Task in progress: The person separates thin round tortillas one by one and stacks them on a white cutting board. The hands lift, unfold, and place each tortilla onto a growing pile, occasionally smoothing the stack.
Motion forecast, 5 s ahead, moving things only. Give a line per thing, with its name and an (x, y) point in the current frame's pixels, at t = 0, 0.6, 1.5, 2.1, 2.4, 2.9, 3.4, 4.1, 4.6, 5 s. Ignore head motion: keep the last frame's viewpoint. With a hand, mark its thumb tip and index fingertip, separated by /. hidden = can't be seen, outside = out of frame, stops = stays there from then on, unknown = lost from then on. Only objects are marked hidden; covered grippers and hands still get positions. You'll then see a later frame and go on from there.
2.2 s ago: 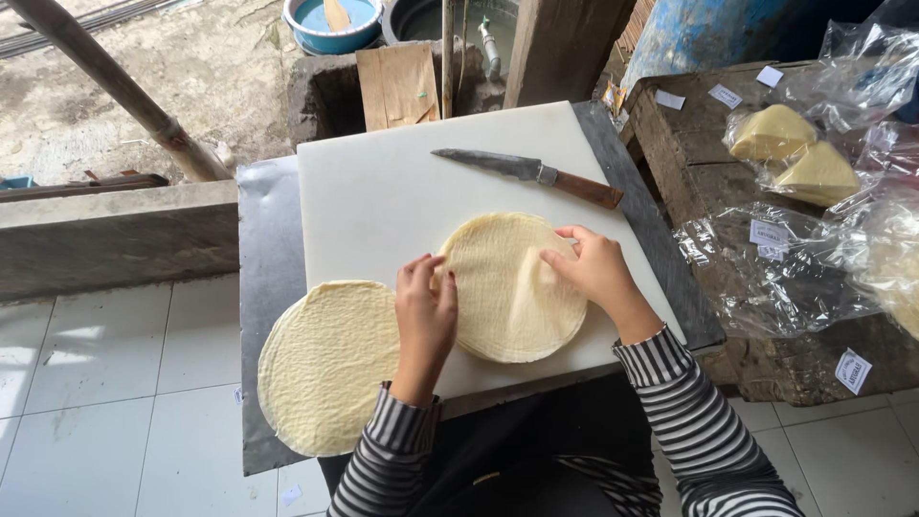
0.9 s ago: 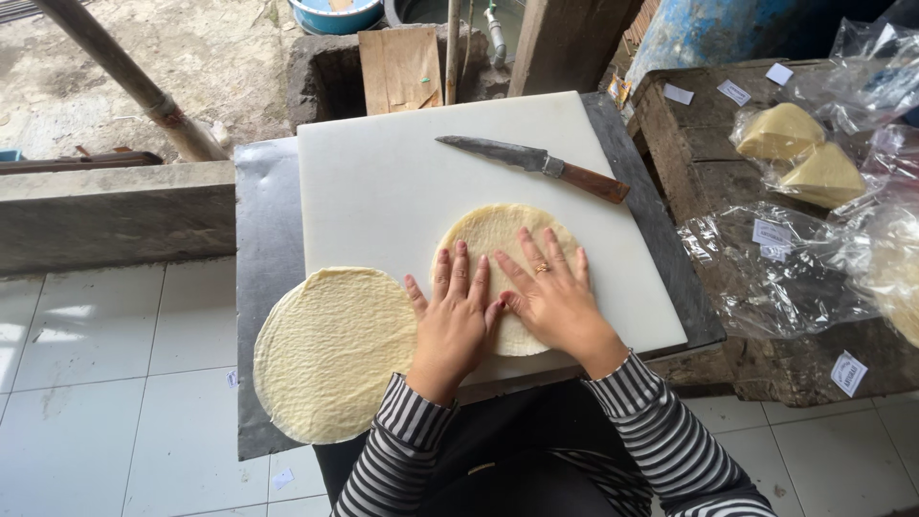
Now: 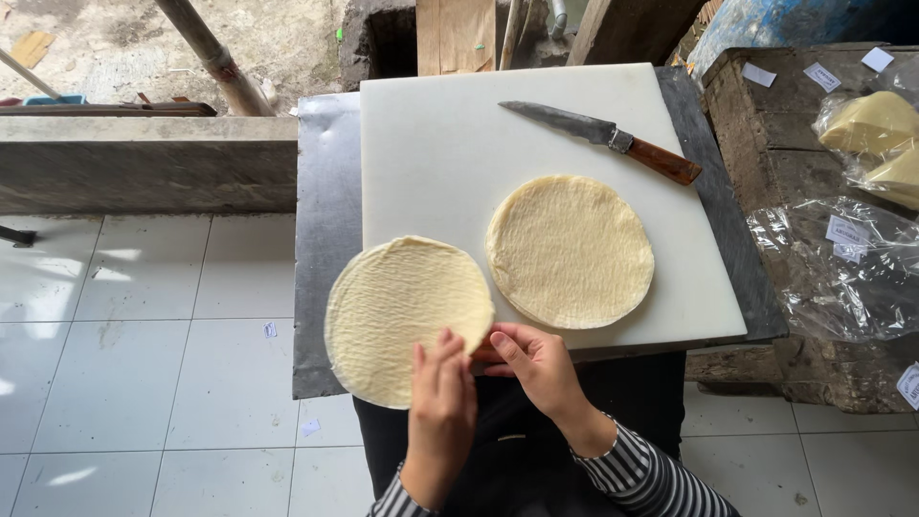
small stack of round tortillas: (408, 317) (438, 332) (478, 382) (507, 407) (513, 409) (509, 410) (500, 409) (494, 403) (461, 402) (418, 379)
thin round tortilla: hidden hidden hidden hidden hidden hidden hidden hidden (533, 396) (553, 380)
left hand: (465, 365)/(465, 350) (467, 370)/(467, 368) (468, 392)/(478, 390) (481, 408)/(481, 365) (492, 397)/(497, 366) (466, 388)/(469, 377) (464, 389)/(466, 372) (459, 380)/(475, 383) (409, 366)/(437, 366) (325, 352)/(373, 331)
right hand: (501, 335)/(486, 330) (515, 353)/(499, 354) (527, 363)/(526, 349) (521, 373)/(519, 349) (520, 376)/(514, 349) (513, 388)/(534, 375) (517, 403)/(535, 396) (511, 414)/(524, 400) (568, 380)/(565, 384) (633, 354)/(620, 351)

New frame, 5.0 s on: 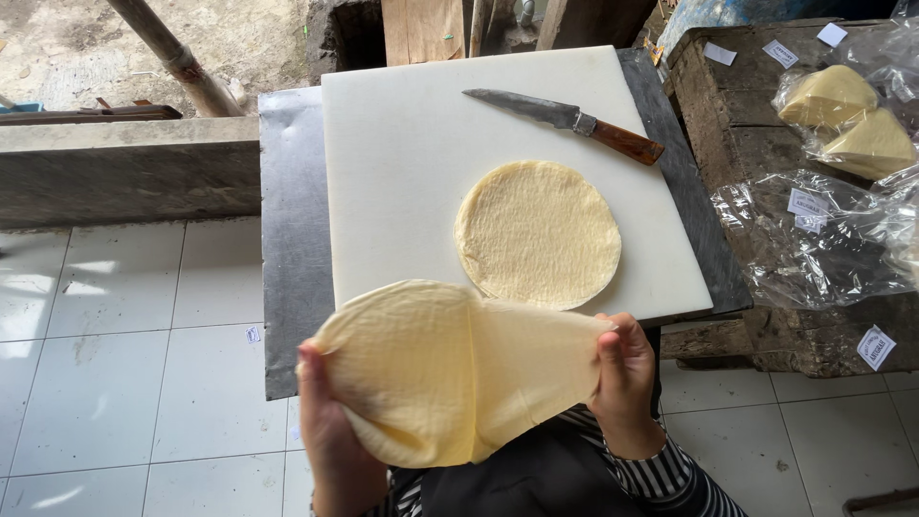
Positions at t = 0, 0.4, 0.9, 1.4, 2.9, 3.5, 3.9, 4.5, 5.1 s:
small stack of round tortillas: (398, 373) (275, 359) (393, 277) stops
thin round tortilla: (534, 368) (596, 335) (615, 326) (580, 336) (535, 240) stops
left hand: (301, 352)/(349, 328) (184, 340)/(218, 330) (527, 299)/(500, 239) (514, 340)/(514, 336) (488, 211)/(465, 171) (486, 236)/(500, 212) (527, 300)/(513, 303) (517, 297)/(518, 295) (511, 310)/(513, 304)
right hand: (611, 337)/(599, 335) (658, 313)/(645, 302) (627, 325)/(612, 288) (641, 360)/(638, 345) (568, 196)/(575, 170) (594, 222)/(600, 197) (590, 241)/(598, 208) (599, 235)/(600, 216) (607, 229)/(606, 220)

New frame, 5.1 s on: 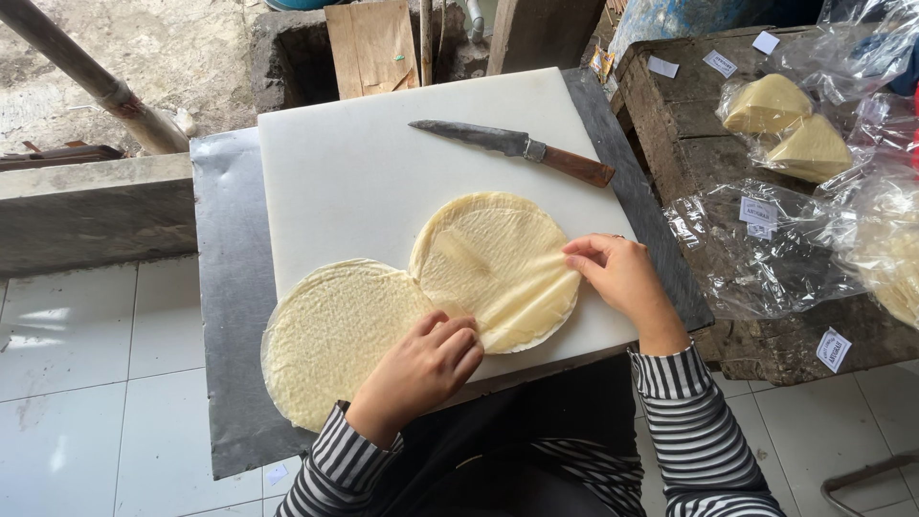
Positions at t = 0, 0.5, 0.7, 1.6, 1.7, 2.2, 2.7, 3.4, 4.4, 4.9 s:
left hand: (473, 355)/(475, 348) (464, 351)/(470, 338) (469, 354)/(476, 335) (481, 252)/(474, 202) (484, 260)/(479, 180) (461, 221)/(450, 218) (443, 268)/(431, 224) (481, 337)/(472, 337) (471, 350)/(474, 341) (475, 355)/(476, 343)
right hand: (568, 259)/(567, 249) (546, 249)/(568, 226) (545, 239)/(554, 222) (533, 247)/(518, 236) (534, 253)/(519, 243) (536, 233)/(528, 217) (533, 247)/(538, 225) (548, 272)/(550, 254) (540, 252)/(552, 225) (497, 204)/(496, 193)

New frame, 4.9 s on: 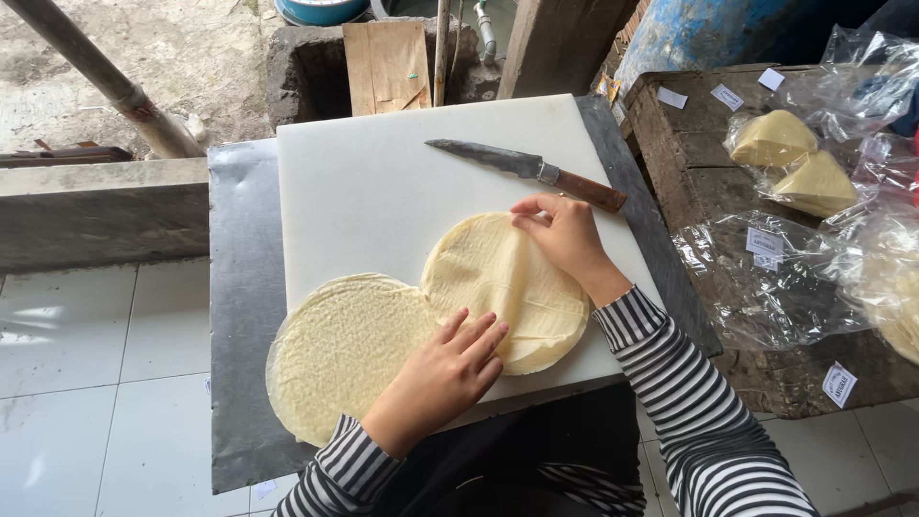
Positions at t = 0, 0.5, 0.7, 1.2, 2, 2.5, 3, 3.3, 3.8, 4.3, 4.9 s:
small stack of round tortillas: (352, 356) (352, 356) (352, 356) (352, 356) (294, 416) (264, 460) (301, 463) (277, 485) (295, 469) (302, 486) outside
thin round tortilla: (505, 292) (503, 290) (505, 291) (502, 292) (491, 308) stops
left hand: (487, 371)/(489, 358) (484, 362)/(482, 352) (480, 356)/(485, 329) (495, 365)/(499, 347) (387, 457)/(397, 429) (335, 498)/(337, 497) (334, 479)/(352, 465) (358, 464)/(357, 448) (398, 450)/(399, 437) (396, 441)/(414, 431) (354, 459)/(363, 444)
right hand: (512, 220)/(512, 210) (514, 216)/(519, 213) (513, 225)/(521, 210) (558, 266)/(561, 237) (455, 354)/(455, 323) (442, 411)/(443, 394) (427, 444)/(418, 440) (419, 500)/(410, 465) (408, 432)/(407, 420) (391, 429)/(399, 406) (479, 379)/(466, 382)

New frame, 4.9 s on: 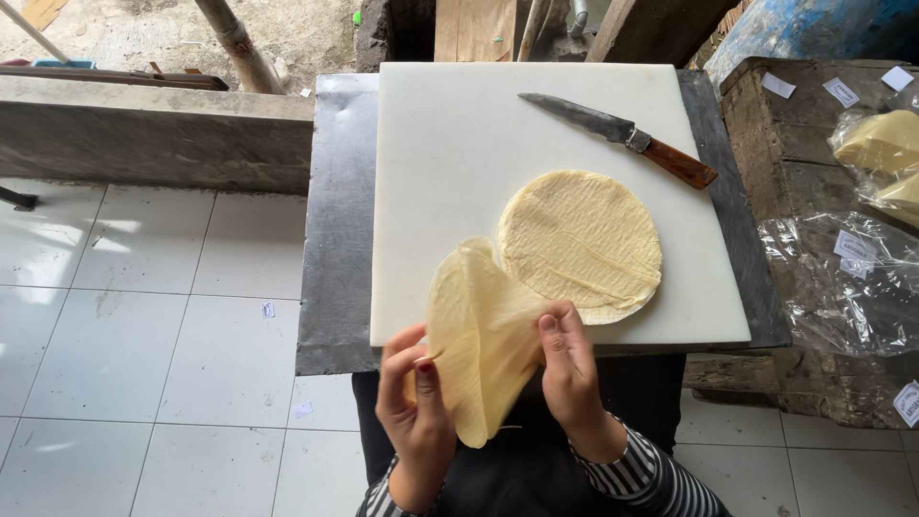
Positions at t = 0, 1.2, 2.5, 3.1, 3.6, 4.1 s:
small stack of round tortillas: (457, 345) (280, 391) (318, 378) stops
thin round tortilla: (510, 327) (658, 227) (579, 244) (571, 253) (566, 254) (575, 245)
left hand: (428, 368)/(435, 359) (205, 395)/(233, 355) (265, 365)/(287, 351) (264, 369)/(283, 363) (265, 367)/(283, 359) (261, 370)/(275, 369)
right hand: (547, 321)/(533, 323) (626, 180)/(627, 186) (567, 297)/(569, 286) (531, 200)/(527, 192) (521, 194)/(521, 191) (500, 264)/(515, 204)

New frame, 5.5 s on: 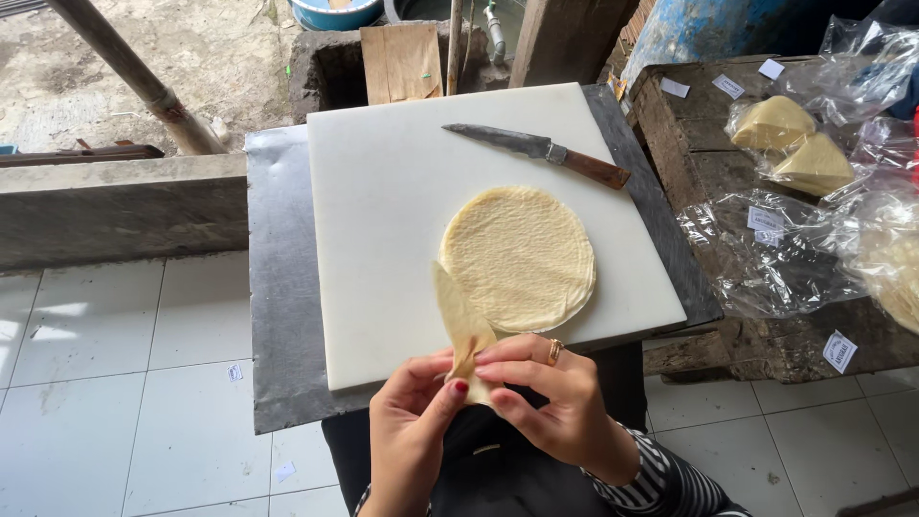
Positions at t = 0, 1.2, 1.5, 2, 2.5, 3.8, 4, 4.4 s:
small stack of round tortillas: (465, 333) (473, 368) (473, 368) (504, 379) (490, 377) (501, 391) (503, 406) (495, 387)
left hand: (458, 385)/(458, 357) (498, 413)/(493, 411) (502, 420)/(497, 415) (488, 406)/(484, 406) (496, 405)/(480, 393) (493, 392)/(490, 359) (476, 377)/(488, 372) (432, 381)/(443, 384)
right hand: (491, 394)/(485, 368) (508, 427)/(520, 386) (512, 416)/(519, 389) (547, 352)/(530, 362) (514, 384)/(520, 380) (518, 384)/(507, 362) (529, 359)/(524, 358) (555, 348)/(534, 340)

